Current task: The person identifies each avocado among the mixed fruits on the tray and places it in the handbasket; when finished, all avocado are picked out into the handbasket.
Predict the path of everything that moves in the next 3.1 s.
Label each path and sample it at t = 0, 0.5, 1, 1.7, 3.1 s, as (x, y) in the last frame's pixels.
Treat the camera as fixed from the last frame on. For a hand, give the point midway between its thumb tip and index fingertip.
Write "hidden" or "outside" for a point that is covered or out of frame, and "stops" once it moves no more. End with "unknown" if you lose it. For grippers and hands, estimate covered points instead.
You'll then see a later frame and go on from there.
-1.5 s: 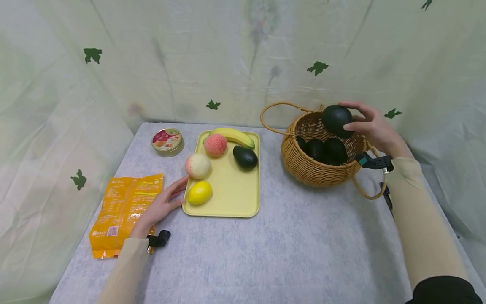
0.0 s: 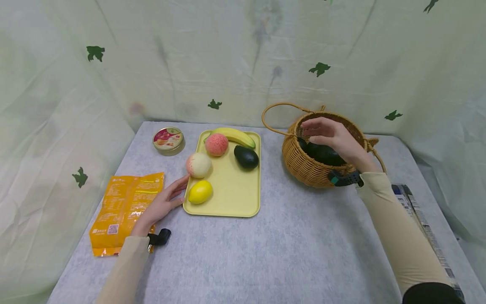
dark green avocado: (246, 157) (246, 157) (246, 157) (247, 156) (338, 122)
right hand: (298, 132) (254, 135) (240, 147) (235, 157) (329, 118)

